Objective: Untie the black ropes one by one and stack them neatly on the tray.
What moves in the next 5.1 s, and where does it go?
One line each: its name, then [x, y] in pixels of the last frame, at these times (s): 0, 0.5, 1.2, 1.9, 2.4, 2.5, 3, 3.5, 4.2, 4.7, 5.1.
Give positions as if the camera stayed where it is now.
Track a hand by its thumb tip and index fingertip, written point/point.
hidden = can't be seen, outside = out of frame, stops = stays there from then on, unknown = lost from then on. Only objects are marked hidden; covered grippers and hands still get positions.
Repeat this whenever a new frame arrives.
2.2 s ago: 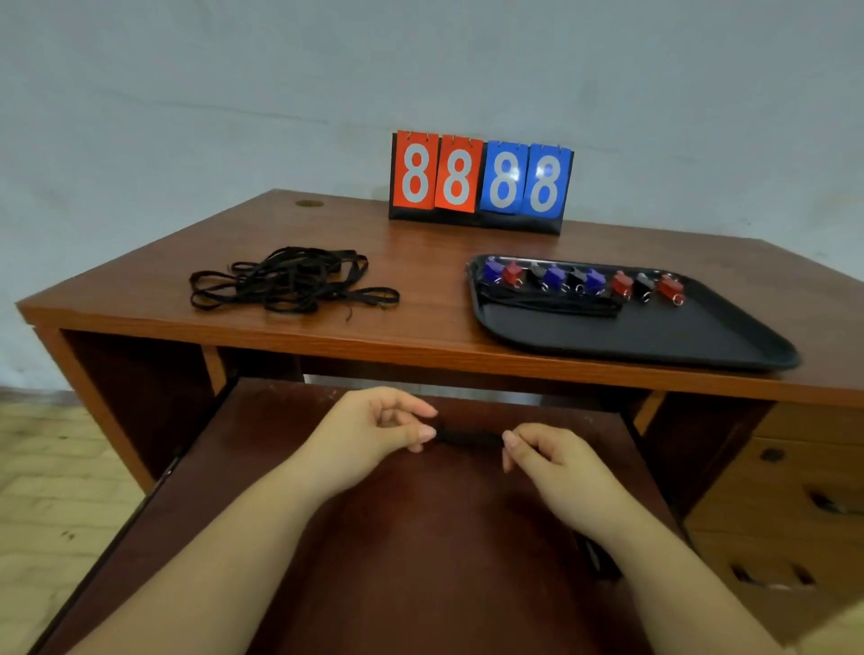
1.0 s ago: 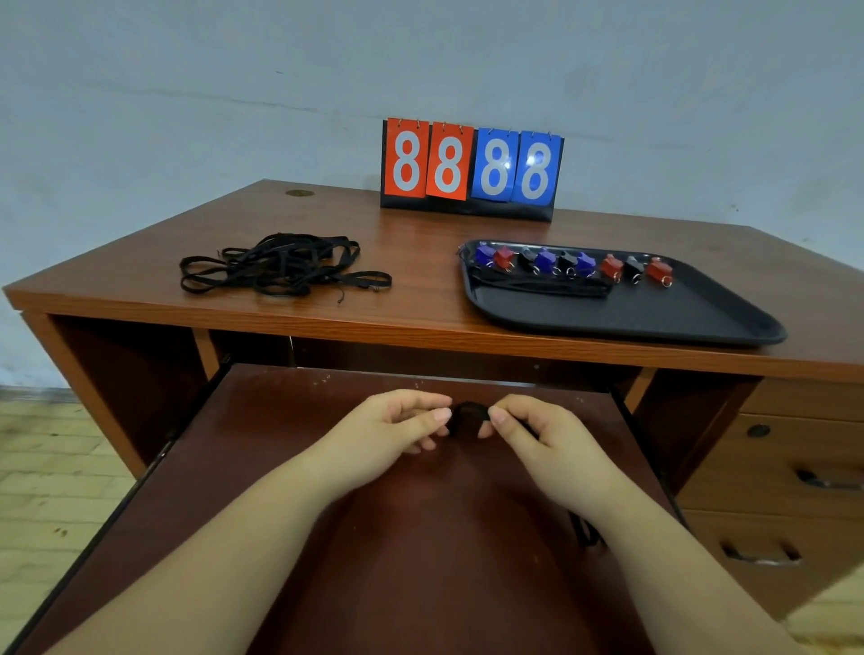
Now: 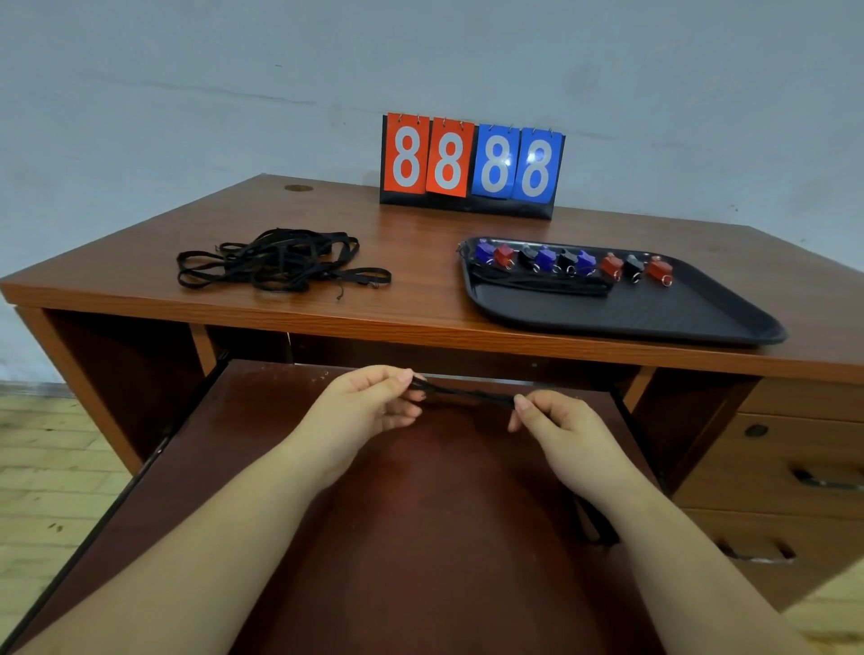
black rope: [473, 396] [468, 418] [471, 431] [463, 427] [432, 409] [427, 403] [444, 404] [410, 474] [453, 398] [477, 401] [453, 453]
left hand: [410, 374]/[427, 381] [447, 419]/[450, 425] [464, 420]/[472, 397] [459, 415]/[463, 424] [392, 394]/[388, 424] [384, 390]/[383, 420] [467, 410]/[474, 361] [459, 397]/[472, 386] [370, 336]/[390, 344] [398, 387]/[399, 405] [458, 404]/[461, 424]
right hand: [517, 393]/[510, 429] [487, 409]/[488, 445] [473, 423]/[478, 458] [470, 421]/[481, 459] [498, 412]/[495, 434] [507, 406]/[494, 405] [479, 426]/[473, 417] [460, 427]/[470, 381] [474, 404]/[480, 448] [535, 379]/[532, 414] [458, 410]/[467, 452]

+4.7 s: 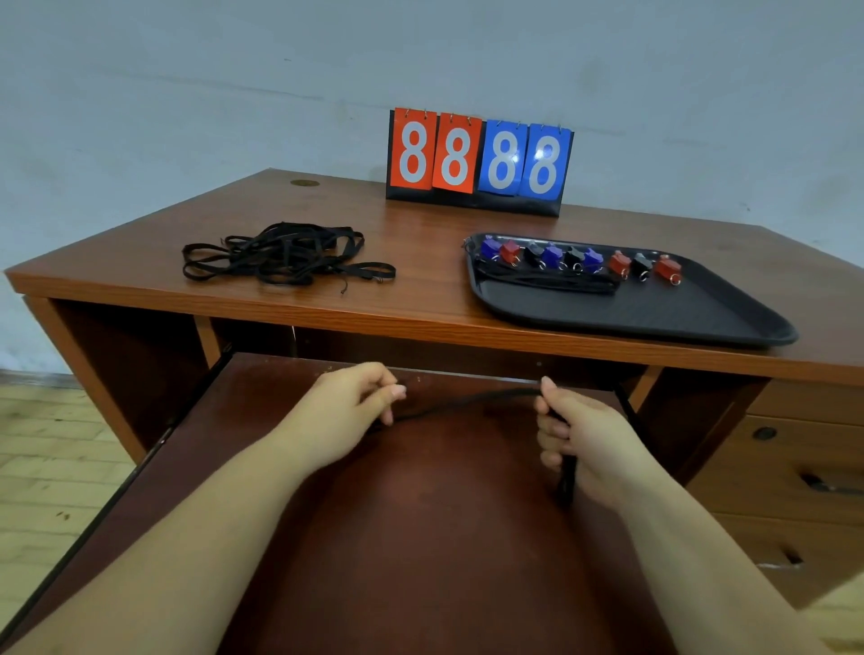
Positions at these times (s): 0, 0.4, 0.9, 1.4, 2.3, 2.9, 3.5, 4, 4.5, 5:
black rope: [479, 398] [453, 448] [467, 399] [495, 468] [472, 441] [446, 389] [461, 353] [575, 239] [567, 254] [549, 235]
left hand: [400, 382]/[401, 400] [460, 400]/[462, 420] [428, 386]/[423, 402] [466, 406]/[480, 403] [464, 406]/[475, 393] [389, 355]/[388, 352] [372, 342]/[367, 340] [470, 267]/[466, 266] [487, 270]/[484, 270] [398, 252]/[392, 246]
right hand: [539, 377]/[535, 412] [460, 406]/[468, 449] [528, 375]/[516, 390] [525, 376]/[528, 397] [476, 408]/[473, 405] [500, 406]/[482, 401] [532, 383]/[526, 376] [628, 281]/[630, 277] [606, 287]/[612, 283] [557, 256]/[562, 251]

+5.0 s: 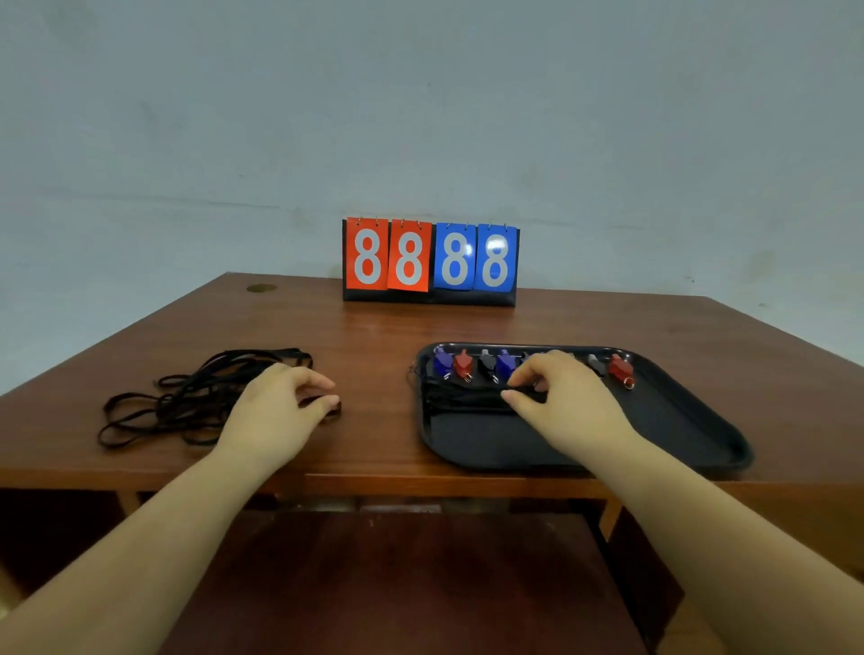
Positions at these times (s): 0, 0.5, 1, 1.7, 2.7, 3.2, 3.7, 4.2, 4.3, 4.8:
black rope: [309, 408] [303, 410] [303, 416] [333, 378] [365, 406] [370, 408] [447, 399] [404, 423] [404, 457] [405, 579]
left hand: [338, 392]/[334, 382] [294, 410]/[293, 391] [286, 405]/[284, 405] [348, 381]/[350, 347] [354, 394]/[364, 407] [332, 410]/[328, 429] [306, 394]/[323, 400] [394, 432]/[402, 402] [393, 466]/[405, 445] [390, 578]/[396, 570]
right hand: [502, 389]/[507, 381] [304, 420]/[320, 376] [315, 401]/[321, 406] [361, 368]/[355, 361] [369, 396]/[364, 367] [409, 391]/[413, 406] [492, 375]/[488, 394] [417, 417]/[414, 441] [411, 456]/[406, 483] [420, 577]/[416, 606]

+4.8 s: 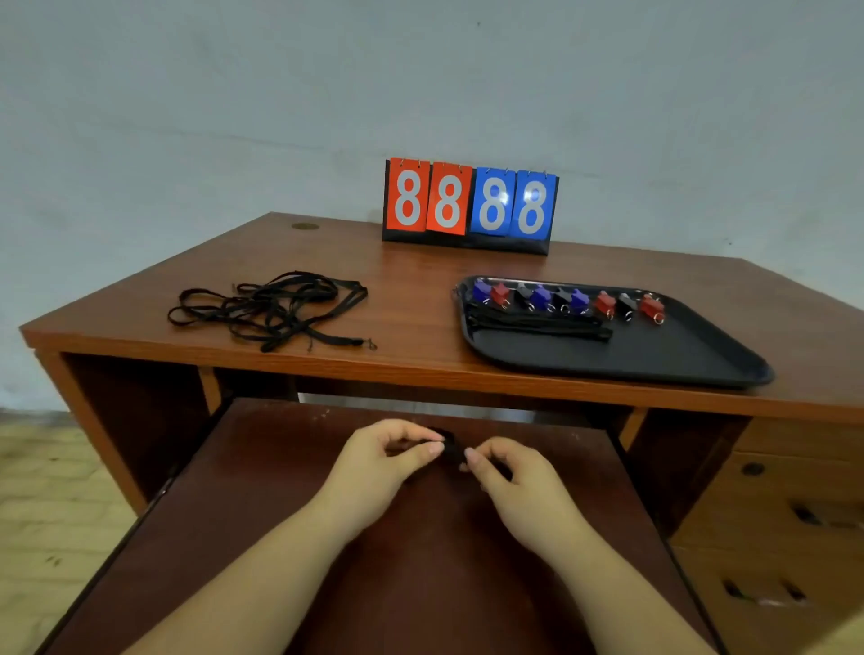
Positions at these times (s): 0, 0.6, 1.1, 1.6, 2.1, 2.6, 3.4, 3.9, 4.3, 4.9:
black rope: [452, 450] [444, 533] [448, 459] [424, 467] [441, 464] [433, 481] [444, 507] [485, 513] [490, 521] [484, 524]
left hand: [441, 445]/[447, 438] [442, 439]/[442, 409] [433, 421]/[463, 427] [361, 375]/[380, 398] [393, 412]/[403, 430] [433, 438]/[428, 462] [447, 463]/[436, 490] [442, 444]/[458, 436] [448, 448]/[456, 432] [457, 460]/[465, 443]
right hand: [465, 449]/[462, 469] [451, 455]/[442, 477] [444, 460]/[433, 485] [449, 464]/[455, 504] [500, 440]/[503, 475] [462, 457]/[473, 496] [526, 408]/[513, 415] [490, 436]/[486, 424] [469, 450]/[469, 440] [459, 462]/[460, 459]

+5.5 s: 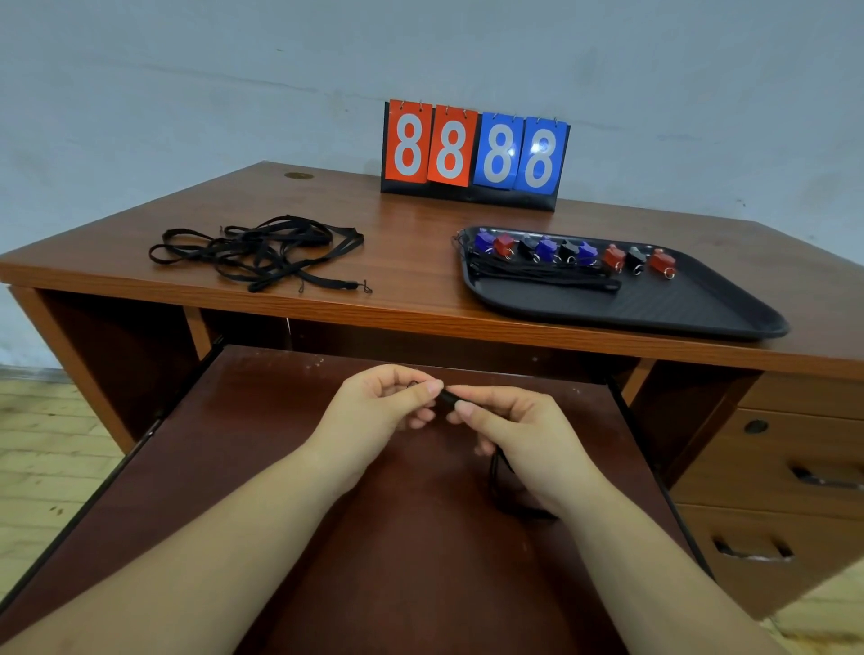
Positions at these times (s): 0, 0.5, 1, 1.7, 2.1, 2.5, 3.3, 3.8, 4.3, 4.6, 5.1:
black rope: [497, 479] [430, 372] [445, 355] [485, 289] [542, 272] [540, 275] stops
black rope: [315, 280] [315, 280] [315, 280] [315, 280] [315, 280] [315, 280] [328, 283] [336, 285] [370, 260] [414, 258] [422, 266]
left hand: [438, 386]/[440, 384] [357, 338]/[359, 336] [357, 331]/[357, 324] [388, 266]/[387, 264] [468, 245]/[467, 246] [479, 259]/[475, 257] [388, 242]/[389, 240] [336, 275]/[343, 270] [345, 253]/[360, 252] [341, 251]/[353, 252] [412, 251]/[423, 255]
right hand: [458, 408]/[447, 385] [504, 390]/[491, 377] [533, 368]/[533, 361] [575, 302]/[579, 295] [610, 291]/[617, 288] [601, 286]/[610, 284] [581, 272]/[586, 260] [347, 282]/[356, 257] [391, 255]/[393, 258] [535, 246]/[538, 254] [430, 252]/[427, 241]

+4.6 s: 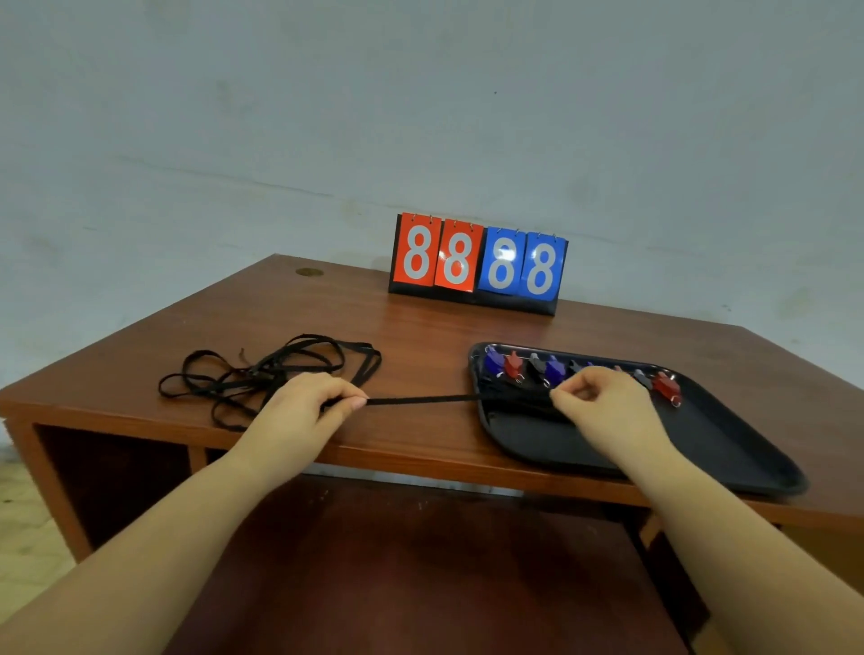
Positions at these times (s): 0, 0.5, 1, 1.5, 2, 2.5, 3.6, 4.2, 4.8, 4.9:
black rope: [432, 398] [442, 411] [451, 418] [547, 417] [496, 489] [439, 542] [318, 581] [328, 616] [459, 646] [459, 652]
left hand: [361, 393]/[371, 390] [432, 398]/[443, 398] [404, 407]/[412, 405] [388, 392]/[392, 387] [509, 493]/[529, 463] [374, 506]/[384, 532] [448, 585]/[458, 603] [493, 599]/[492, 607] [419, 513]/[438, 521] [397, 507]/[417, 513]
right hand: [552, 390]/[556, 399] [452, 404]/[447, 384] [494, 405]/[495, 421] [592, 405]/[586, 423] [503, 477]/[495, 497] [510, 566]/[516, 612] [508, 567]/[511, 569] [486, 573]/[482, 578] [482, 582]/[458, 600] [480, 590]/[465, 622]

